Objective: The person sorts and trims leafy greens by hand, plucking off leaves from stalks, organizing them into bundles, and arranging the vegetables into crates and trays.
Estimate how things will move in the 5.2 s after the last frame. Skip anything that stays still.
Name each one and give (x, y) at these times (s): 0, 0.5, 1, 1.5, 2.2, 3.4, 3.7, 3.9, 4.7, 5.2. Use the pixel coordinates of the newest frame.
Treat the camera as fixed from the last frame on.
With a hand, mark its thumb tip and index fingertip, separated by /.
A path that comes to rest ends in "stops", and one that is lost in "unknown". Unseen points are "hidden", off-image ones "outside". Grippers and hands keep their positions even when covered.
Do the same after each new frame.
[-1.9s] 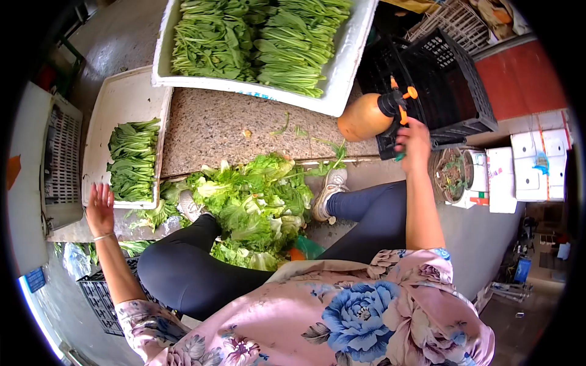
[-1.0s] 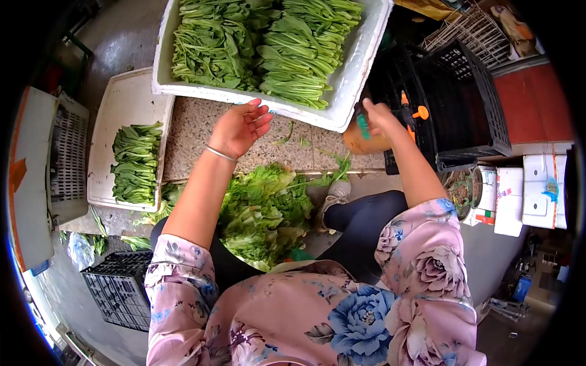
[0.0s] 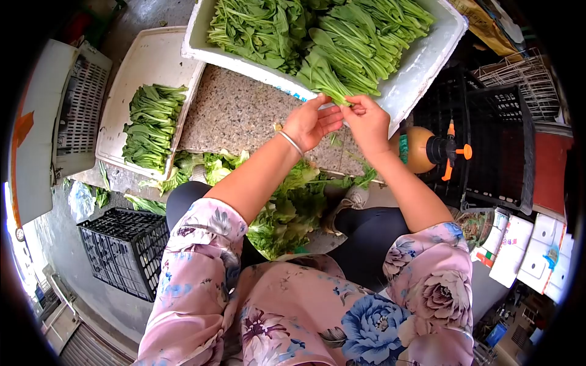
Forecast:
bunch of leafy greens: (326, 81) (318, 84) (310, 89) (312, 91) (313, 95) (286, 87) (287, 92) (290, 93) (287, 90) (248, 55)
left hand: (322, 97)/(333, 101) (333, 96)/(340, 102) (323, 111)/(326, 110) (320, 113)/(324, 108) (318, 134)/(315, 121) (311, 103)/(309, 95) (316, 109)/(321, 111) (315, 110)/(323, 114) (310, 108)/(316, 110) (274, 63)/(284, 59)
right hand: (345, 108)/(346, 101) (339, 111)/(340, 112) (334, 120)/(335, 121) (326, 121)/(325, 124) (323, 90)/(327, 85) (353, 106)/(356, 103) (348, 100)/(352, 98) (350, 105)/(353, 105) (346, 76)/(350, 73) (338, 113)/(337, 116)

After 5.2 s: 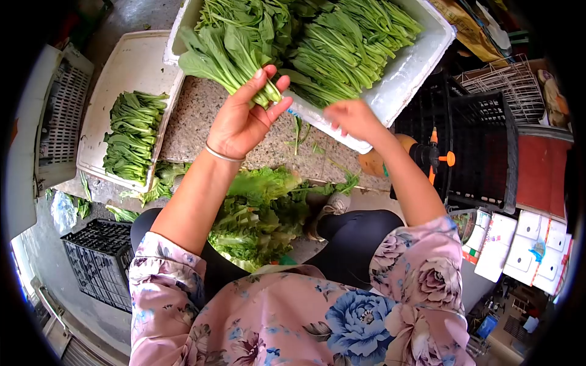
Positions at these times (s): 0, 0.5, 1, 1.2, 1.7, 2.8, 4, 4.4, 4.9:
bunch of leafy greens: (234, 66) (252, 87) (259, 98) (266, 103) (268, 101) (274, 100) (261, 99) (273, 108) (286, 114)
left hand: (261, 75)/(272, 71) (281, 100)/(286, 100) (293, 110)/(295, 111) (296, 109)/(299, 116) (290, 119)/(295, 115) (301, 113)/(302, 112) (291, 111)/(292, 114) (297, 127)/(302, 124) (309, 147)/(309, 138)
right hand: (323, 123)/(321, 126) (335, 84)/(343, 82) (326, 101)/(329, 102) (309, 125)/(314, 126) (316, 124)/(316, 113) (316, 88)/(301, 99) (329, 92)/(332, 89) (308, 140)/(317, 119) (309, 120)/(315, 117)

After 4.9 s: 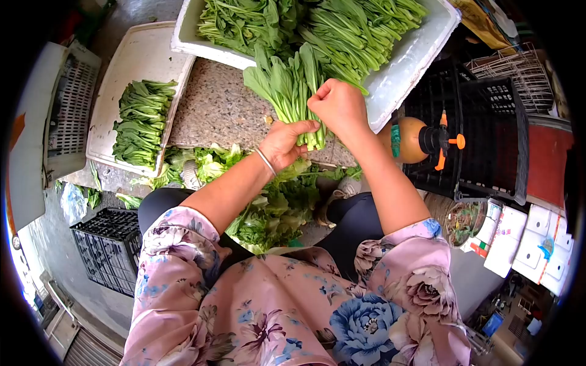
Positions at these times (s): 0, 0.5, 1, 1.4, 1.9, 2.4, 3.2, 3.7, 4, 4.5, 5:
bunch of leafy greens: (292, 93) (282, 78) (269, 73) (248, 62) (267, 80) (263, 79) (255, 80) (256, 80) (250, 77) (248, 83) (140, 90)
left hand: (316, 125)/(316, 116) (301, 94)/(314, 90) (296, 98)/(304, 95) (266, 77)/(276, 71) (281, 99)/(293, 96) (279, 95)/(288, 94) (273, 89)/(284, 88) (274, 87)/(281, 89) (272, 88)/(280, 88) (275, 95)/(280, 95) (173, 85)/(177, 85)
right hand: (316, 99)/(322, 95) (338, 128)/(347, 114) (323, 80)/(304, 86) (333, 61)/(342, 59) (299, 102)/(297, 112) (350, 79)/(360, 84) (327, 86)/(343, 89) (354, 46)/(339, 44) (319, 76)/(322, 71) (319, 73)/(322, 77) (169, 66)/(183, 80)

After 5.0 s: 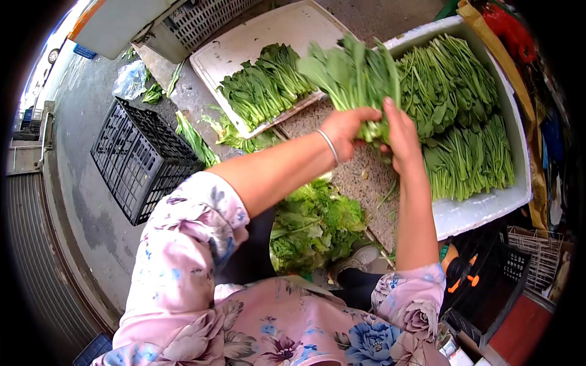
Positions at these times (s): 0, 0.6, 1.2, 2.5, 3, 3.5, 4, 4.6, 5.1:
bunch of leafy greens: (357, 87) (299, 58) (331, 64) (336, 66) stops
bunch of leafy greens: hidden hidden hidden (456, 158) (452, 156) (443, 166) (444, 173) (442, 170) (450, 169)
left hand: (379, 113)/(376, 113) (321, 61)/(309, 74) (338, 62)/(324, 66) (458, 161)/(457, 166) (457, 164)/(458, 167) (450, 185)/(449, 180) (453, 187)/(451, 184) (451, 183)/(453, 185) (460, 172)/(457, 180)
right hand: (391, 100)/(378, 113) (320, 58)/(322, 69) (381, 162)/(379, 153) (458, 179)/(463, 181) (458, 175)/(460, 178) (456, 203)/(454, 204) (454, 198)/(460, 199) (475, 188)/(469, 190) (451, 193)/(457, 193)

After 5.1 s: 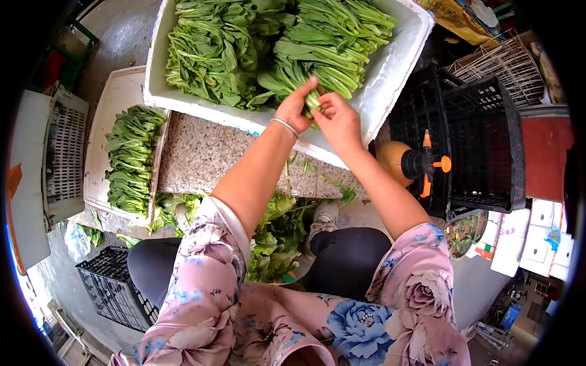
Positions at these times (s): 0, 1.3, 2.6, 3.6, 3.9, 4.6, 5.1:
bunch of leafy greens: (293, 87) (303, 70) (300, 76) (298, 71) (298, 73) stops
left hand: (311, 76)/(319, 85) (326, 65)/(329, 69) (313, 72)/(323, 73) (322, 74)/(323, 74) (321, 75)/(322, 76) (313, 76)/(314, 78) (311, 79)/(314, 80)
right hand: (316, 108)/(325, 99) (340, 79)/(342, 81) (344, 67)/(351, 61) (334, 99)/(339, 95) (337, 104)/(332, 79) (327, 96)/(323, 89) (329, 78)/(335, 78)

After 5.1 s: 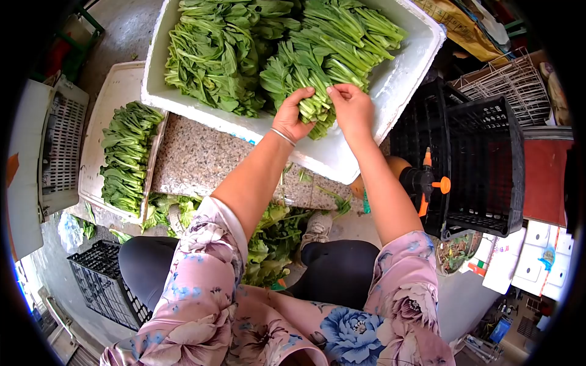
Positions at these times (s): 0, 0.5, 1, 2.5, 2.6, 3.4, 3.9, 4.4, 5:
small green-handled knife: (366, 201) (366, 201) (366, 201) (366, 201) (366, 201) (366, 201) (368, 198) (364, 179) (110, 271)
bunch of leafy greens: (299, 84) (264, 107) (172, 158) (156, 158) (150, 164) (155, 190) (125, 203) (117, 194) (105, 196)
left hand: (312, 88)/(316, 90) (274, 130)/(298, 125) (185, 186)/(223, 155) (176, 178)/(190, 164) (169, 173)/(188, 160) (143, 177)/(176, 159) (99, 192)/(117, 175) (97, 191)/(120, 160) (92, 189)/(114, 167)
right hand: (332, 89)/(337, 88) (307, 133)/(318, 132) (238, 179)/(257, 176) (195, 152)/(198, 135) (171, 167)/(192, 126) (223, 127)/(186, 107) (362, 166)/(379, 165) (354, 178)/(350, 170) (134, 254)/(120, 222)

